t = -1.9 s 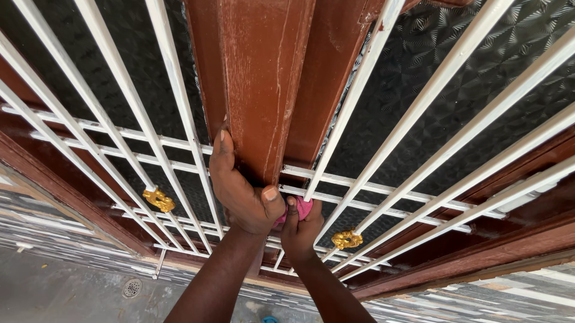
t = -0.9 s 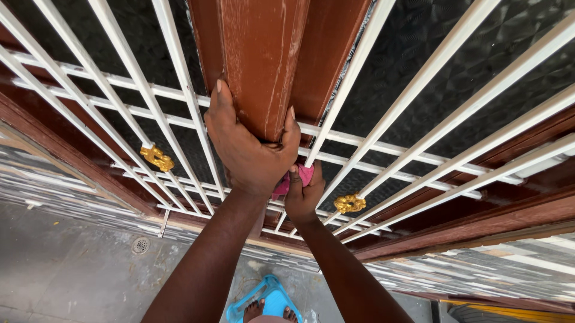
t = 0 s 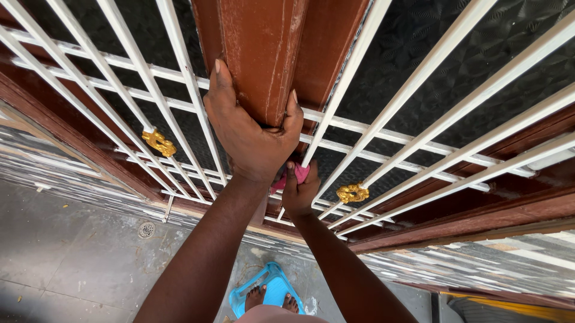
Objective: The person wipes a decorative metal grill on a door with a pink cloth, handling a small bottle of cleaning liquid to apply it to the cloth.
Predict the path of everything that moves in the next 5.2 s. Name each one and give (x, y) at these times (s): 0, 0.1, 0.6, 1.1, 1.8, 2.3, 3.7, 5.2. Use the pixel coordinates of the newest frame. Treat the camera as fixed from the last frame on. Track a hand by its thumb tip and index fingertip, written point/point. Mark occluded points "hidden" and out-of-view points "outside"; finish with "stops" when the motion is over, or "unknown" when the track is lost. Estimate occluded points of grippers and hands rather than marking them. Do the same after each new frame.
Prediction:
pink cloth: (296, 175) (296, 177) (293, 180) (292, 184) (289, 188) (284, 191) (286, 193) (293, 203)
right hand: (289, 162)/(292, 160) (289, 167)/(292, 162) (287, 170)/(289, 169) (286, 172)/(289, 167) (286, 180)/(291, 174) (281, 189)/(296, 180) (291, 202)/(300, 184) (294, 204)/(291, 200)

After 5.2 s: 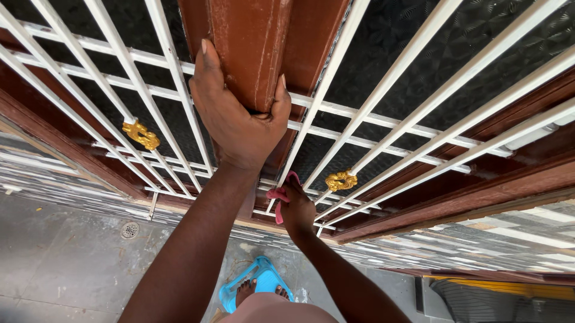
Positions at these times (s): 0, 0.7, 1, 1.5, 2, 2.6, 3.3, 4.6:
pink cloth: (282, 195) (326, 233) (330, 224) (339, 220) (328, 225) (315, 239) (332, 175) (309, 168)
right hand: (284, 195)/(281, 191) (339, 224)/(324, 225) (360, 209)/(338, 204) (355, 221)/(354, 203) (360, 215)/(342, 200) (325, 228)/(318, 211) (325, 155)/(347, 148) (314, 168)/(325, 159)

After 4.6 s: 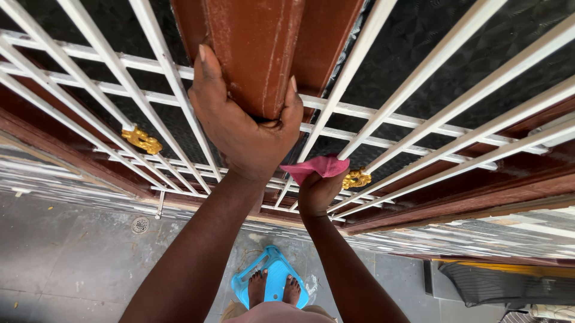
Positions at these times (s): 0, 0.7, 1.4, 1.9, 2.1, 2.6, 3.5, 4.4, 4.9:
pink cloth: (317, 168) (304, 180) (294, 201) (314, 215) (305, 208) (309, 200) (325, 238) (351, 172) (350, 179)
left hand: (289, 84)/(206, 56) (293, 84)/(212, 55) (353, 105)/(332, 64) (347, 100)/(328, 60) (347, 99)/(328, 57) (349, 99)/(332, 57) (346, 104)/(331, 58) (342, 107)/(322, 63) (346, 112)/(329, 72)
right hand: (322, 168)/(335, 159) (308, 180)/(329, 174) (298, 204)/(310, 202) (313, 223)/(321, 221) (308, 219)/(313, 210) (309, 220)/(318, 198) (330, 249)/(333, 227) (369, 169)/(363, 166) (357, 174)/(353, 169)

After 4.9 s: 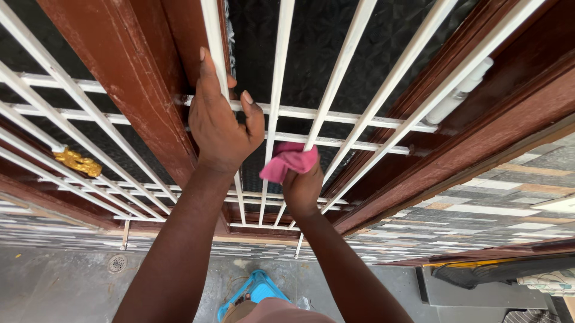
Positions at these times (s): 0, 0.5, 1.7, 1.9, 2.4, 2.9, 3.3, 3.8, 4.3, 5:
pink cloth: (290, 162) (291, 169) (298, 173) (315, 198) (287, 175) (298, 193) (277, 191) (275, 190) (280, 184) (275, 186)
left hand: (242, 92)/(200, 55) (239, 93)/(198, 55) (237, 91)/(195, 48) (233, 90)/(193, 47) (229, 88)/(191, 41) (233, 86)/(189, 43) (233, 87)/(188, 43) (235, 86)/(193, 47) (236, 86)/(190, 42) (234, 84)/(185, 40)
right hand: (295, 157)/(292, 153) (293, 177)/(302, 159) (302, 189)/(313, 181) (308, 204)/(326, 199) (284, 168)/(298, 155) (301, 186)/(315, 188) (272, 192)/(308, 179) (269, 196)/(299, 178) (276, 180)/(281, 171) (281, 195)/(285, 184)

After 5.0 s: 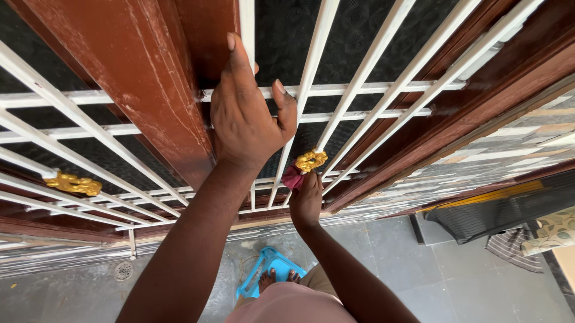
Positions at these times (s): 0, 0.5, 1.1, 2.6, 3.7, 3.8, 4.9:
pink cloth: (293, 178) (363, 189) (363, 135) (344, 154) (320, 176) (320, 178) (395, 129)
left hand: (273, 81)/(228, 37) (275, 86)/(231, 42) (274, 88)/(241, 51) (282, 85)/(242, 52) (278, 86)/(236, 47) (277, 86)/(236, 47) (279, 84)/(234, 40)
right hand: (300, 185)/(304, 175) (352, 196)/(378, 178) (363, 127)/(366, 125) (341, 149)/(340, 147) (314, 177)/(332, 168) (315, 179)/(331, 168) (383, 129)/(401, 113)

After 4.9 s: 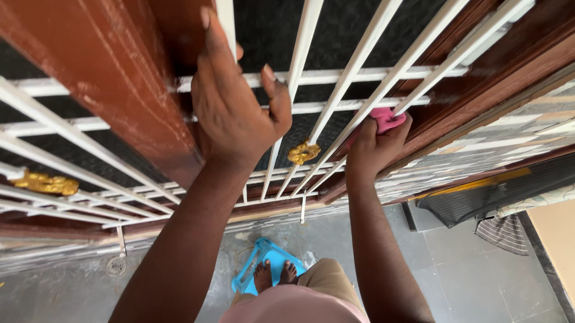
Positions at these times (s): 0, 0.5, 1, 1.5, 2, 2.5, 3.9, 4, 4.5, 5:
pink cloth: (386, 119) (379, 129) (385, 122) (361, 141) (344, 155) (339, 163) (361, 162) (368, 163) (385, 147) (372, 175)
left hand: (259, 70)/(201, 16) (262, 69)/(201, 16) (261, 74)/(202, 25) (261, 75)/(199, 27) (262, 75)/(199, 26) (263, 72)/(205, 27) (251, 73)/(205, 26) (249, 75)/(208, 32) (251, 83)/(195, 33) (256, 99)/(200, 55)
right hand: (374, 120)/(393, 102) (398, 118)/(391, 108) (386, 120)/(385, 114) (358, 142)/(361, 138) (342, 157)/(347, 149) (343, 167)/(351, 156) (346, 185)/(345, 161) (364, 187)/(345, 166) (367, 172)/(360, 155) (367, 193)/(373, 181)

